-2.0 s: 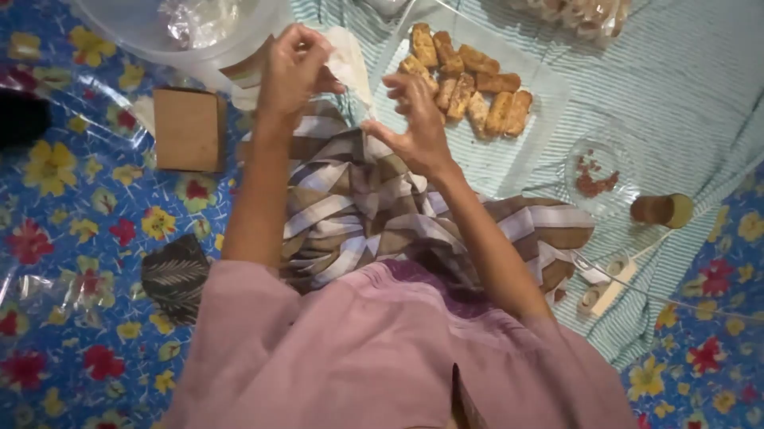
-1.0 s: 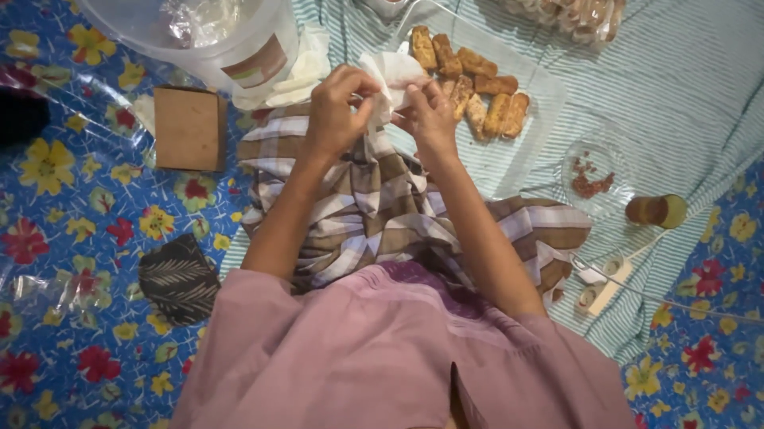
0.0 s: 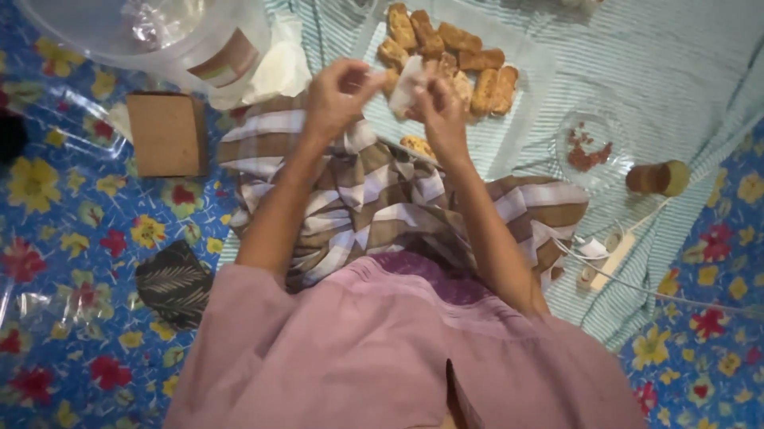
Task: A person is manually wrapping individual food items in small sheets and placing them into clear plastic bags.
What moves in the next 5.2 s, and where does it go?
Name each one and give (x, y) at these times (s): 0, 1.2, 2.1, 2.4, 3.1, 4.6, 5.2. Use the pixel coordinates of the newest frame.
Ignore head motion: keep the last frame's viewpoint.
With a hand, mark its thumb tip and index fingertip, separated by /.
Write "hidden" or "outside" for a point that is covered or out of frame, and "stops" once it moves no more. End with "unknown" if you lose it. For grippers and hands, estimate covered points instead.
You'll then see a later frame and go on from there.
white oval paper liner: (408, 86) (468, 122) (463, 116) (465, 122) (465, 122) (465, 122) (462, 140)
golden fried snack roll: (418, 147) (418, 147) (418, 147) (424, 150) (427, 149) (452, 130) (453, 128)
left hand: (382, 79)/(370, 73) (435, 111)/(434, 108) (408, 111)/(416, 115) (406, 138)/(402, 138) (407, 141)/(407, 139) (432, 112)/(435, 115) (429, 115)/(447, 97)
right hand: (417, 87)/(412, 77) (479, 137)/(481, 128) (469, 142)/(471, 139) (449, 151)/(451, 144) (441, 153)/(445, 149) (472, 134)/(471, 126) (483, 142)/(484, 134)

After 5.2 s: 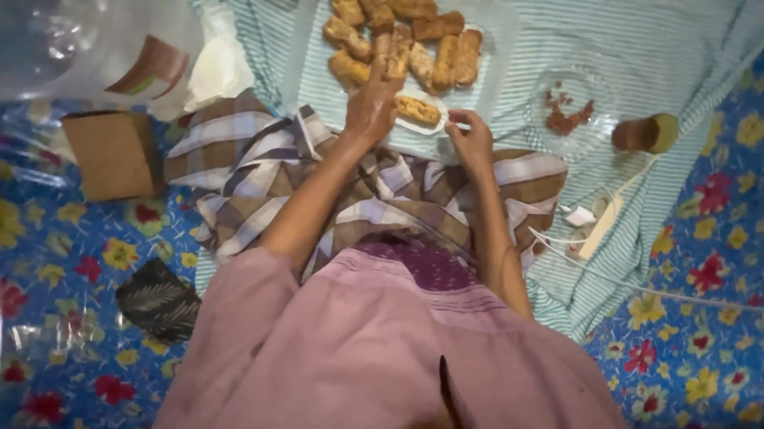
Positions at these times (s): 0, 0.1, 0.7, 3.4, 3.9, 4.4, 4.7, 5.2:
white oval paper liner: (425, 125) (418, 129) (401, 134) stops
left hand: (388, 101)/(405, 79) (393, 107)/(390, 107) (389, 117)/(383, 112) unknown
right hand: (449, 123)/(450, 114) (447, 126)/(449, 113) (443, 148)/(440, 138) (437, 142)/(428, 135) (442, 147)/(431, 135) (439, 148)/(433, 134) (394, 133)/(389, 121) (290, 126)/(291, 95)

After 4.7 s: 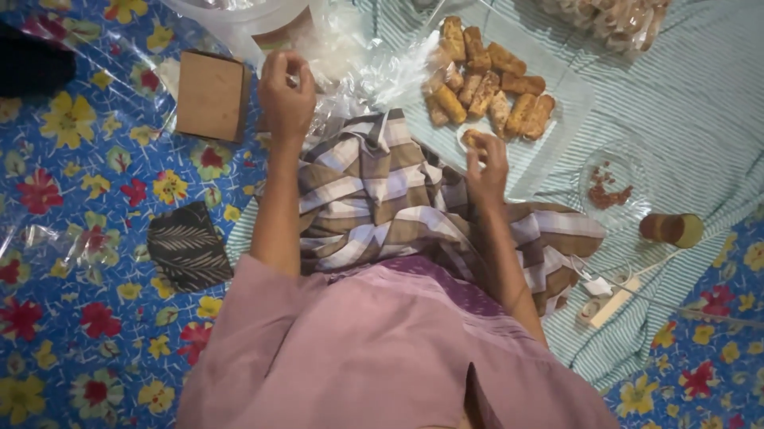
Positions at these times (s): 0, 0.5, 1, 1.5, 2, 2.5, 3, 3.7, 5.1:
bundle of clear plastic bags: (362, 74) (381, 70) stops
small clear plastic bag: hidden (412, 98) (438, 103) (481, 134) (490, 152) (498, 163) (506, 167) (507, 168) (520, 173)
left hand: (302, 64)/(305, 66) (377, 73)/(378, 67) (378, 109)/(381, 97) (390, 113)/(380, 75) (499, 127)/(491, 125) (514, 140)/(504, 136) (508, 164)/(508, 141) (507, 152)/(488, 160) (494, 183)/(501, 176)
right hand: (473, 149)/(474, 137) (416, 103)/(423, 80) (451, 110)/(449, 105) (496, 136)/(494, 133) (509, 160)/(506, 159) (517, 172)/(516, 165) (543, 160)/(538, 169) (539, 159)/(532, 138) (564, 177)/(558, 153)

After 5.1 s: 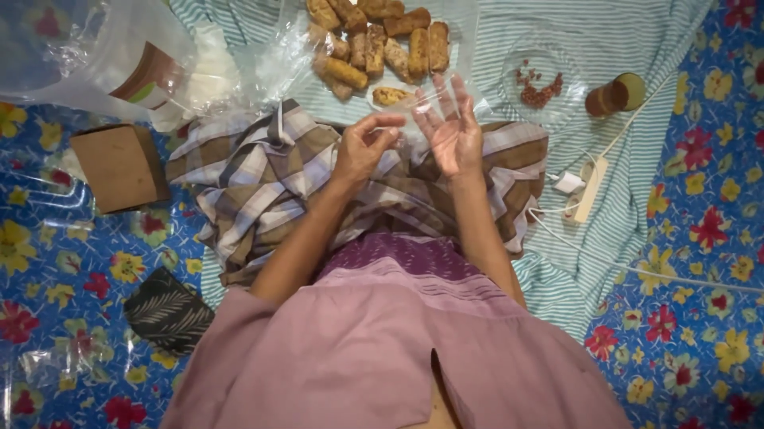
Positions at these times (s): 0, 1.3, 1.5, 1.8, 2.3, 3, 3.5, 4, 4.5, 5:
white oval paper liner: (384, 105) (384, 105) (384, 105) (384, 105) (384, 105) (384, 105) (384, 105) (426, 90) stops
small clear plastic bag: (424, 112) (420, 108) (420, 108) (422, 110) (430, 114) (445, 115) (484, 124) (489, 124) (491, 124) (499, 122)
left hand: (400, 132)/(403, 123) (391, 127)/(400, 114) (392, 129)/(398, 119) (401, 133)/(402, 118) (402, 140)/(414, 128) (422, 145)/(424, 135) (402, 113)/(401, 87) (391, 108)/(402, 77) (397, 101)/(405, 82) (396, 108)/(394, 100)
right hand: (469, 97)/(455, 76) (447, 101)/(439, 82) (450, 102)/(442, 82) (447, 104)/(441, 84) (449, 99)/(442, 77) (462, 99)/(447, 91) (504, 109)/(497, 100) (507, 114)/(498, 104) (509, 113)/(499, 104) (522, 109)/(508, 95)

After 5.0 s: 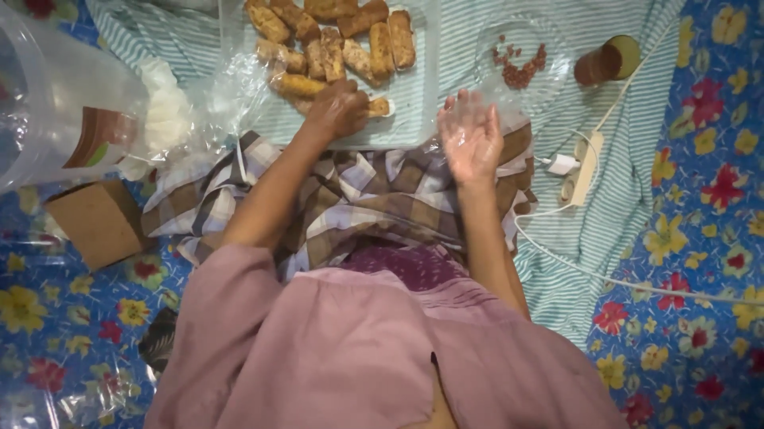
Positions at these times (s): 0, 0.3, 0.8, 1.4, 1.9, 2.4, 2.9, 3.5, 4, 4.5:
white oval paper liner: (386, 108) (374, 114) (371, 192) (405, 160) (402, 161) (376, 167) (349, 173) (272, 202) (219, 293) (268, 254)
golden fried snack roll: (372, 107) (363, 116) (379, 166) (416, 138) (412, 140) (411, 129) (409, 111) (384, 99) (374, 135) (391, 130)
small clear plastic bag: (470, 123) (474, 112) (448, 108) (450, 107) (447, 109) (444, 101) (429, 94) (405, 84) (395, 109) (408, 107)
left hand: (364, 114)/(361, 106) (358, 137)/(355, 117) (377, 183)/(371, 160) (411, 158)/(400, 145) (399, 175)/(392, 151) (389, 168)/(388, 156) (379, 156)/(369, 134) (352, 163)/(356, 166) (338, 193)/(343, 193) (350, 185)/(353, 178)
right hand: (493, 106)/(476, 93) (497, 97)/(477, 80) (467, 98)/(442, 79) (462, 102)/(436, 82) (448, 98)/(433, 80) (433, 99)/(415, 77) (405, 113)/(394, 84) (406, 105)/(384, 69) (413, 84)/(370, 73) (402, 99)/(392, 57)

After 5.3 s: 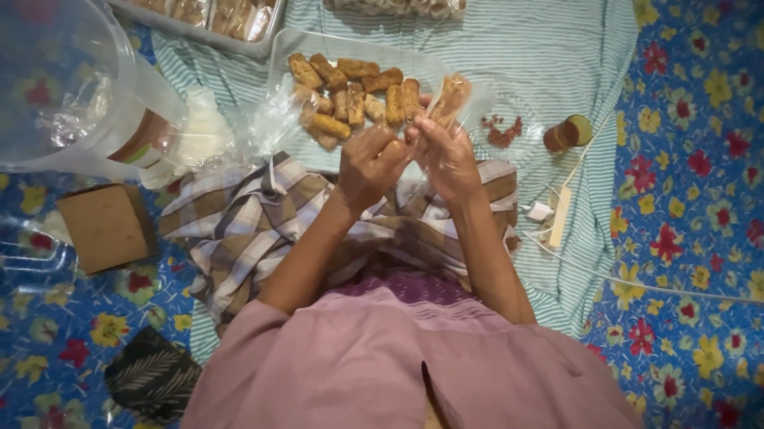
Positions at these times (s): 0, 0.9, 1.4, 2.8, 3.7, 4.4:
white oval paper liner: (439, 99) (414, 190) (400, 177) (398, 178) (401, 167) (395, 188)
golden fried snack roll: (446, 102) (407, 192) (398, 182) (397, 182) (400, 172) (402, 182)
small clear plastic bag: (451, 105) (411, 195) (404, 184) (405, 183) (411, 179) (402, 196)
left hand: (411, 142)/(399, 155) (413, 174)/(411, 167) (390, 161)/(385, 162) (370, 164)/(373, 152) (389, 173)/(384, 159) (396, 173)/(395, 152)
right hand: (425, 125)/(422, 98) (401, 211)/(395, 202) (415, 185)/(412, 173) (415, 175)/(412, 164) (421, 177)/(413, 179) (392, 166)/(382, 150)

